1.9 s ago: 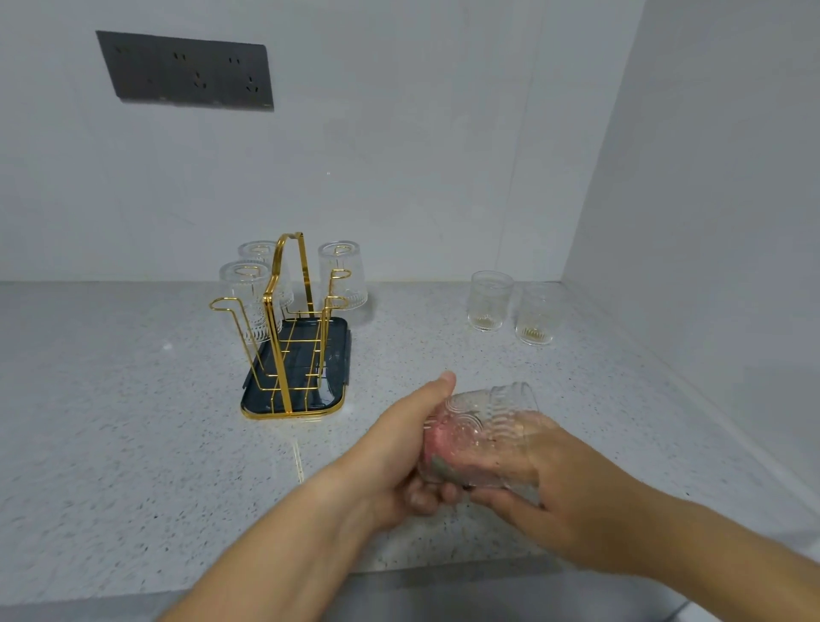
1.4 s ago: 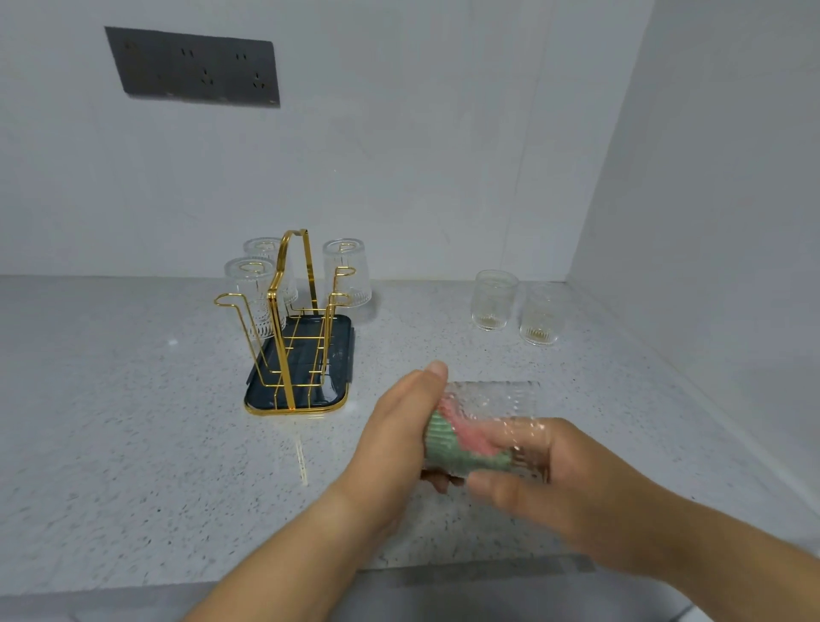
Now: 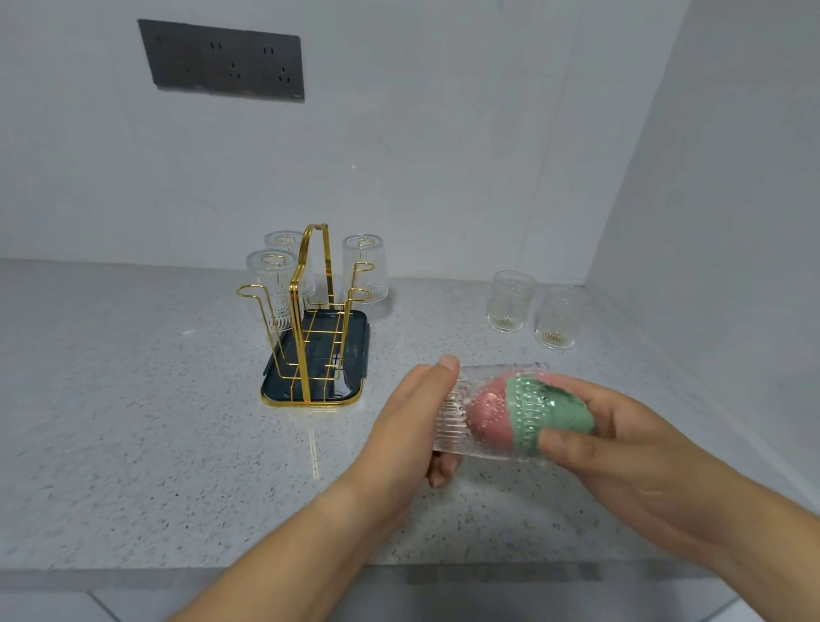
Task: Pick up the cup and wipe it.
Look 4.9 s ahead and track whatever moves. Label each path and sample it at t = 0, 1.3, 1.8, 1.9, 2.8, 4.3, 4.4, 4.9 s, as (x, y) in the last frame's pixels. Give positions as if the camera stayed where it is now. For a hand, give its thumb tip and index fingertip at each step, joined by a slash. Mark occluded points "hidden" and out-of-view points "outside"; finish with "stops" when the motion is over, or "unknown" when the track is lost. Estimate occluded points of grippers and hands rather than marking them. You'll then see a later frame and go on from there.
clear patterned glass cup: (493, 412) (500, 424) (512, 421) (512, 421) (482, 407) (511, 415) stops
pink and green cloth: (525, 412) (522, 426) (548, 423) (544, 419) (540, 403) (561, 412) (562, 405) (554, 407)
left hand: (453, 358)/(461, 406) (489, 386)/(469, 403) (525, 416)/(501, 403) (521, 426)/(489, 402) (470, 380)/(489, 397) (524, 464)/(492, 386) (526, 455)/(496, 368) (513, 464)/(501, 373)
right hand: (541, 458)/(503, 388) (516, 422)/(486, 414) (533, 421)/(505, 415) (534, 409)/(501, 409) (557, 408)/(544, 427) (556, 366)/(562, 442) (554, 358)/(559, 433) (545, 366)/(543, 429)

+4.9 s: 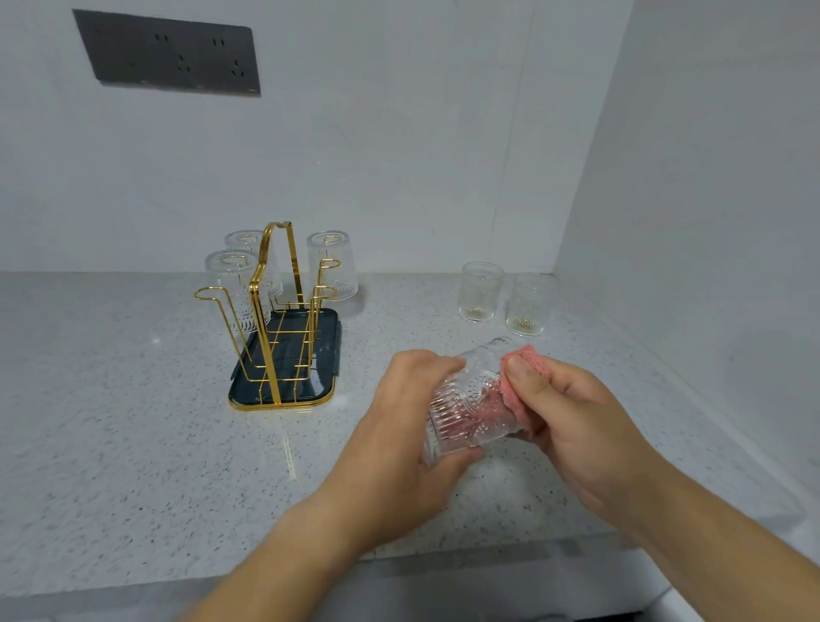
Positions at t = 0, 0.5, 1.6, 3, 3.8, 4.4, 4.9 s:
clear patterned glass cup: (473, 398) (481, 400) (472, 407) (408, 360) (457, 363) (449, 376) (454, 384)
pink and green cloth: (515, 392) (515, 400) (508, 405) (476, 417) (520, 379) (516, 381) (508, 436)
left hand: (481, 451)/(464, 363) (478, 455)/(461, 371) (488, 458)/(469, 371) (422, 332)/(421, 336) (490, 377)/(448, 348) (489, 387)/(446, 358) (493, 404)/(444, 369)
right hand: (505, 353)/(507, 415) (514, 356)/(516, 422) (495, 377)/(503, 438) (482, 397)/(434, 437) (530, 357)/(467, 348) (515, 348)/(474, 340) (511, 381)/(449, 382)

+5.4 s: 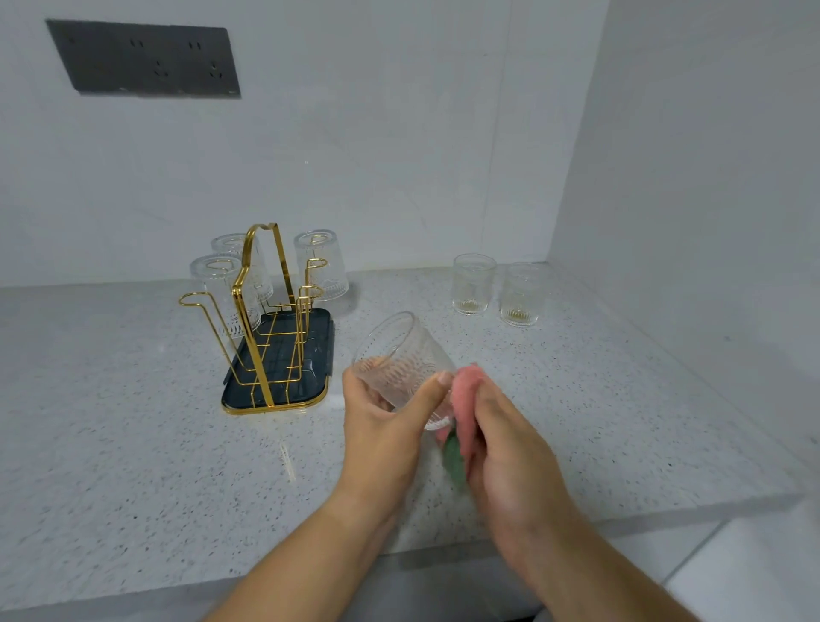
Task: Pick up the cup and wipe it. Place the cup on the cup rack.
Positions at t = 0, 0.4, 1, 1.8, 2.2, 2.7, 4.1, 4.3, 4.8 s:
clear patterned glass cup: (406, 369) (444, 379) (416, 376) (425, 360) (406, 299) (364, 217) (316, 275) (319, 280) (319, 286)
pink and green cloth: (463, 417) (483, 412) (509, 400) (533, 443) stops
left hand: (448, 382)/(404, 362) (482, 392)/(442, 362) (454, 393)/(414, 363) (455, 384)/(418, 348) (401, 329)/(350, 290) (273, 160)/(293, 190) (267, 235)/(304, 237) (271, 242)/(307, 245) (274, 248)/(305, 258)
right hand: (473, 373)/(440, 391) (488, 357)/(432, 367) (518, 368)/(487, 391) (467, 363)/(420, 383) (440, 287)/(412, 292) (359, 191)/(387, 172) (286, 267)/(322, 231) (292, 274)/(324, 235) (288, 279)/(324, 241)

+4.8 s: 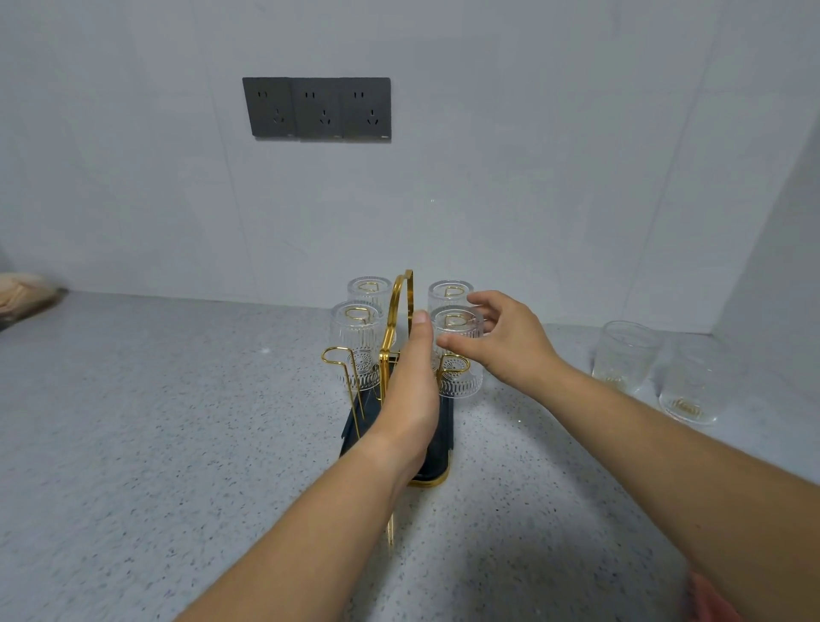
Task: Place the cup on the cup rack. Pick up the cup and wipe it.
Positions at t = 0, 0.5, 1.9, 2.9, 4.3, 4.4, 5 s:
pink and green cloth: (709, 600) (709, 600) (709, 600) (709, 600) (691, 470) (658, 473) (610, 497)
clear patterned glass cup: (624, 357) (624, 357) (631, 357) (662, 408) (620, 582) (623, 587) (594, 537)
left hand: (426, 313)/(461, 329) (432, 316)/(452, 318) (657, 377)/(600, 340) (672, 429)/(639, 370) outside/(622, 531) outside/(632, 540) (604, 524)/(642, 513)
right hand: (430, 343)/(464, 298) (433, 346)/(464, 300) (644, 354)/(656, 350) (715, 410)/(691, 385) (791, 475)/(742, 462) (732, 516)/(688, 505) outside/(662, 549)

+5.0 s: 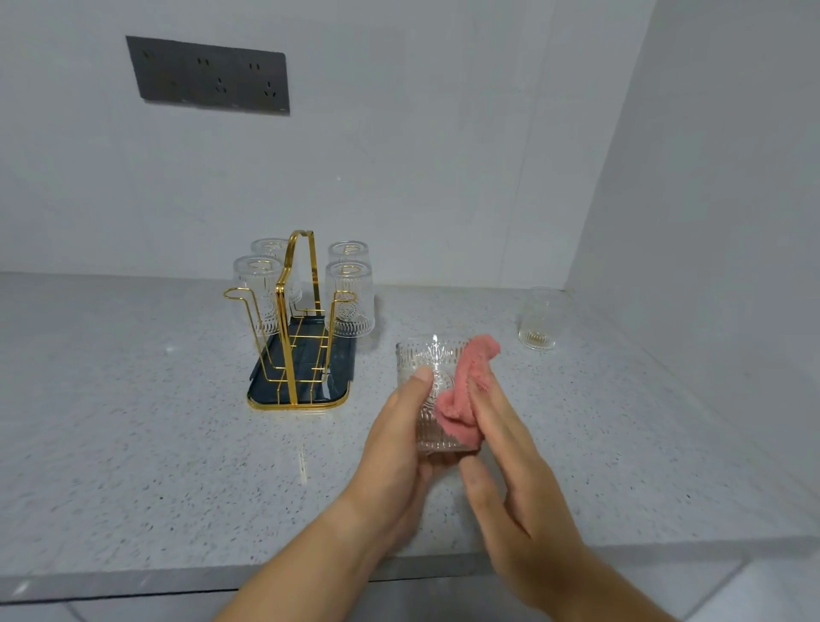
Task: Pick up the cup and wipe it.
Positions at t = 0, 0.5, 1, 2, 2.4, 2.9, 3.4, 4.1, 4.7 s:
pink and green cloth: (466, 391) (476, 401) (484, 388) (481, 355) (469, 376) (468, 377) (483, 389) (491, 384) (499, 356)
clear patterned glass cup: (436, 395) (442, 388) (454, 388) (453, 399) (440, 392) (444, 391) (457, 396) (466, 392) (470, 422)
left hand: (435, 376)/(471, 380) (444, 363)/(471, 366) (438, 362)/(453, 373) (429, 362)/(487, 367) (457, 354)/(464, 366) (428, 358)/(480, 358) (442, 366)/(486, 362) (474, 367)/(503, 369) (479, 415)/(487, 396)
right hand: (465, 451)/(462, 376) (474, 397)/(497, 340) (490, 378)/(506, 321) (485, 354)/(495, 290) (472, 381)/(487, 314) (477, 379)/(488, 309) (496, 382)/(505, 324) (509, 382)/(516, 325) (524, 338)/(485, 347)

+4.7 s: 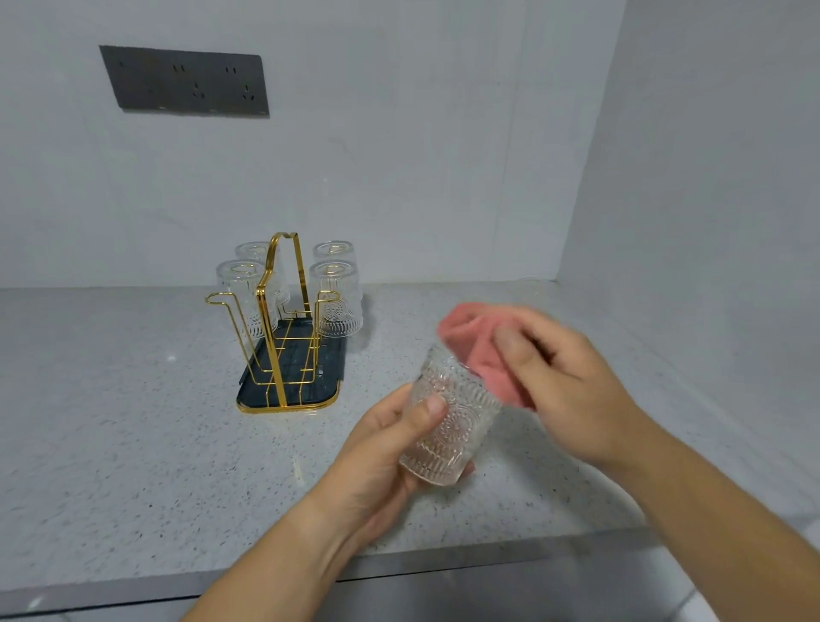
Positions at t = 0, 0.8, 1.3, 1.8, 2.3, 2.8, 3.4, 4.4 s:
pink and green cloth: (487, 349) (469, 441) (474, 432) (443, 455) (441, 462) (458, 446) (456, 459) (465, 434)
clear patterned glass cup: (451, 415) (463, 436) (467, 432) (455, 443) (457, 449) (463, 437) (461, 450) (459, 434)
left hand: (456, 408)/(469, 389) (479, 451)/(456, 408) (431, 379)/(461, 411) (420, 378)/(457, 458) (428, 382)/(443, 451) (422, 373)/(437, 446) (437, 384)/(449, 452) (442, 391)/(448, 430)
right hand: (500, 329)/(463, 339) (471, 501)/(436, 465) (456, 446)/(429, 448) (440, 498)/(454, 500) (437, 522)/(410, 497) (433, 493)/(425, 484) (439, 498)/(422, 492) (450, 455)/(423, 455)

